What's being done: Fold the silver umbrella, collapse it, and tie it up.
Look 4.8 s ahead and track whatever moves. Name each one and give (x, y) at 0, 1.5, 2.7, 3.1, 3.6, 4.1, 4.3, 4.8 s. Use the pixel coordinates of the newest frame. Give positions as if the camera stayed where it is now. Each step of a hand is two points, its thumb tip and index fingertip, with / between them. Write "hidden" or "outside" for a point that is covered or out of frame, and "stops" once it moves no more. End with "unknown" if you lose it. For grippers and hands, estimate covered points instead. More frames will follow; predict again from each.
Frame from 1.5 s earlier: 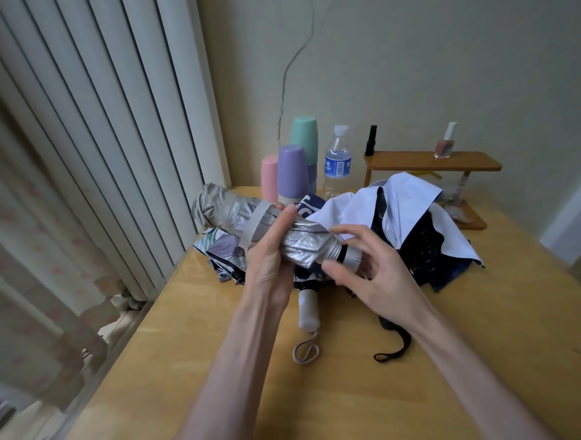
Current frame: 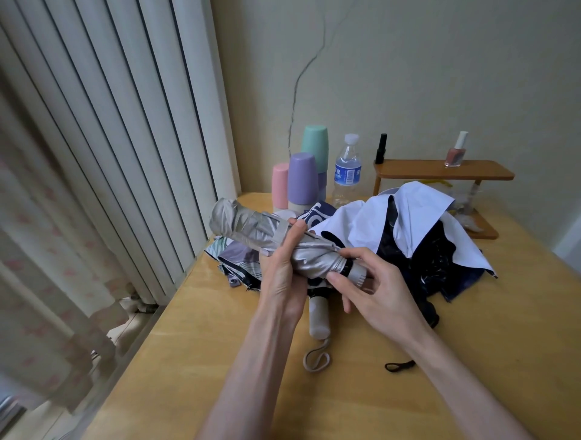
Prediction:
silver folding umbrella: (286, 243) (315, 266) (324, 263) (319, 258) (309, 254) (330, 249) (330, 247) (336, 239)
left hand: (310, 224)/(307, 226) (344, 272)/(340, 260) (338, 261)/(341, 244) (335, 256)/(334, 252) (322, 247)/(322, 246) (336, 255)/(339, 220) (336, 249)/(333, 217) (336, 249)/(333, 209)
right hand: (330, 275)/(334, 259) (343, 247)/(339, 249) (348, 237)/(344, 240) (347, 236)/(343, 238) (344, 243)/(343, 252) (350, 232)/(352, 238) (350, 233)/(354, 237) (353, 233)/(359, 237)

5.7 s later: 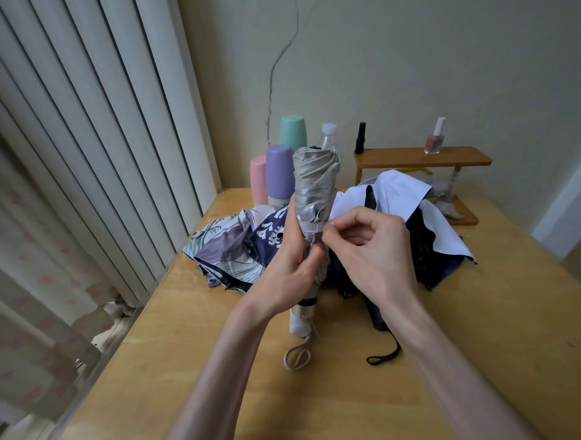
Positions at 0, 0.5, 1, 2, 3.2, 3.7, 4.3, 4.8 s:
silver folding umbrella: (313, 229) (314, 232) (316, 234) (317, 238) (321, 223) (330, 238) (338, 237) (338, 236)
left hand: (312, 240)/(306, 193) (318, 242)/(315, 196) (320, 247)/(332, 214) (290, 214)/(293, 220) (293, 210)/(291, 223) (278, 200)/(272, 206) (268, 205)/(274, 208) (281, 206)/(272, 197)
right hand: (324, 227)/(325, 232) (324, 228)/(330, 227) (322, 218)/(317, 221) (316, 220)/(303, 232) (313, 238)/(335, 213) (329, 251)/(337, 218) (324, 245)/(333, 220) (327, 244)/(335, 219)

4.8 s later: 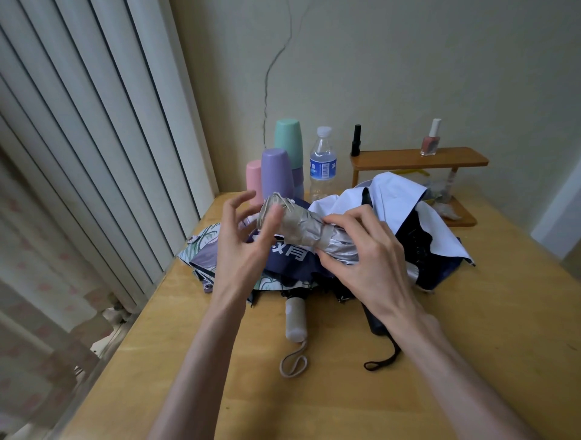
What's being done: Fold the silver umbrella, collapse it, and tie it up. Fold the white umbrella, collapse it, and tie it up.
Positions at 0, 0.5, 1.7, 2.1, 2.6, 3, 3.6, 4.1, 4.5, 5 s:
silver folding umbrella: (332, 240) (327, 243) (514, 270) (494, 256) (501, 265) stops
white umbrella with black lining: (399, 220) (399, 220) (399, 220) (399, 220) (381, 216) (373, 199) (332, 208) (317, 214) (286, 212) (273, 235)
left hand: (274, 211)/(265, 202) (312, 233)/(296, 223) (395, 285)/(359, 300) (425, 288)/(373, 293) (399, 269)/(391, 289) (365, 271)/(360, 291) (303, 253)/(306, 263) (302, 170)/(274, 180) (317, 230)/(306, 210) (275, 241)/(279, 233)
right hand: (322, 248)/(329, 222) (309, 252)/(319, 222) (503, 260)/(517, 270) (479, 255)/(500, 244) (435, 182)/(419, 190) (442, 154)/(431, 175) (359, 196)/(370, 193) (310, 225)/(339, 185) (278, 260)/(290, 188) (330, 179)/(347, 150)

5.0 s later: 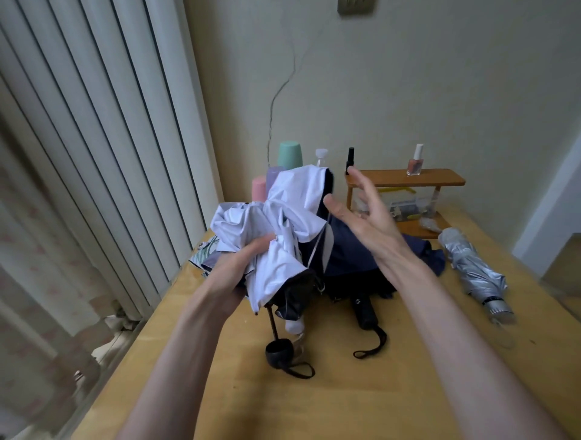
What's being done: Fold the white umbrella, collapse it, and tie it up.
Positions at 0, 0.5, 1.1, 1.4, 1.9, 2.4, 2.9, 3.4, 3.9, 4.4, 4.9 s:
white umbrella with black lining: (277, 238) (292, 245) (302, 232) (288, 238) (298, 252) (294, 254) (303, 250) (293, 247) (286, 246) (294, 240) (294, 236)
left hand: (278, 243)/(281, 238) (306, 261)/(303, 238) (337, 268)/(277, 202) (298, 258)/(289, 237) (310, 275)/(305, 252) (303, 262)/(303, 254) (324, 248)/(321, 244) (307, 249)/(298, 242) (284, 239)/(279, 237) (315, 244)/(270, 220) (315, 247)/(315, 250)
right hand: (324, 194)/(338, 171) (283, 240)/(284, 221) (284, 214)/(298, 205) (308, 204)/(301, 203) (307, 240)/(311, 229) (308, 229)/(292, 217) (294, 236)/(307, 206) (310, 224)/(312, 196) (349, 225)/(347, 210) (321, 223)/(325, 212) (323, 219)/(309, 205)

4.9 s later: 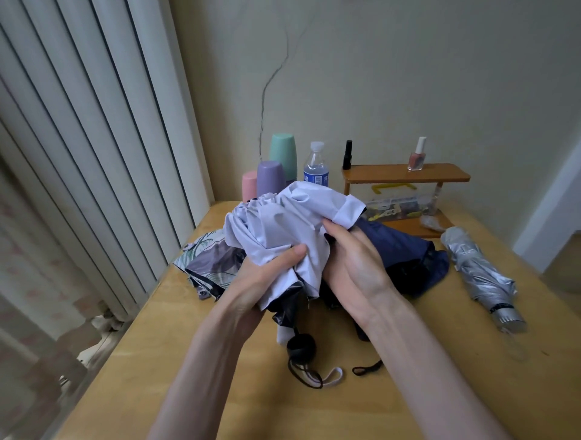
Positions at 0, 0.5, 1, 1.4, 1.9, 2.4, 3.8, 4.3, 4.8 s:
white umbrella with black lining: (286, 240) (298, 245) (317, 256) (328, 252) (326, 248) (322, 245) (270, 239) (258, 246) (261, 244)
left hand: (310, 253)/(310, 255) (322, 259)/(316, 250) (350, 300)/(311, 233) (352, 304)/(340, 267) (340, 296)/(337, 282) (349, 306)/(344, 271) (297, 263)/(284, 260) (275, 265)/(269, 256) (269, 261)/(260, 251)
right hand: (320, 222)/(303, 205) (316, 218)/(352, 167) (304, 235)/(325, 210) (314, 219)/(337, 209) (314, 216)/(338, 203) (313, 210)/(338, 197) (354, 239)/(356, 230) (356, 240)/(360, 233) (388, 251)/(378, 238)

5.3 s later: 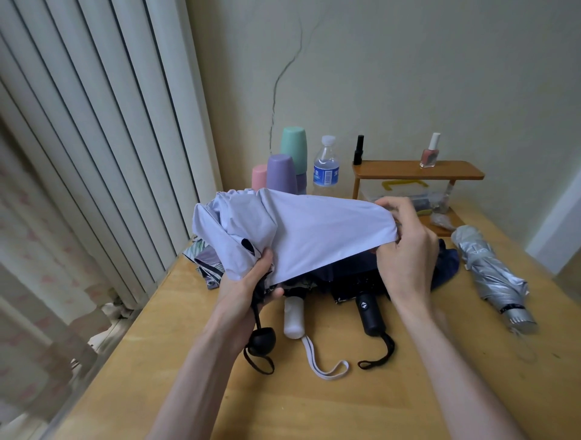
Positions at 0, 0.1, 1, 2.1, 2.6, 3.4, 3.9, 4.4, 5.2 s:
white umbrella with black lining: (271, 233) (272, 236) (261, 236) (287, 240) (300, 245) (289, 240) (292, 238) (266, 233) (259, 226)
left hand: (274, 252)/(273, 241) (273, 255)/(274, 244) (275, 270)/(263, 269) (285, 273)/(280, 283) (298, 285)/(283, 285) (294, 265)/(284, 260) (299, 266)/(287, 256) (270, 259)/(266, 243) (261, 245)/(259, 233)
right hand: (385, 229)/(382, 208) (386, 229)/(379, 209) (357, 263)/(341, 219) (361, 203)/(344, 204) (345, 229)/(337, 206) (349, 232)/(341, 226) (354, 210)/(348, 209) (338, 234)/(346, 245) (368, 248)/(348, 234)

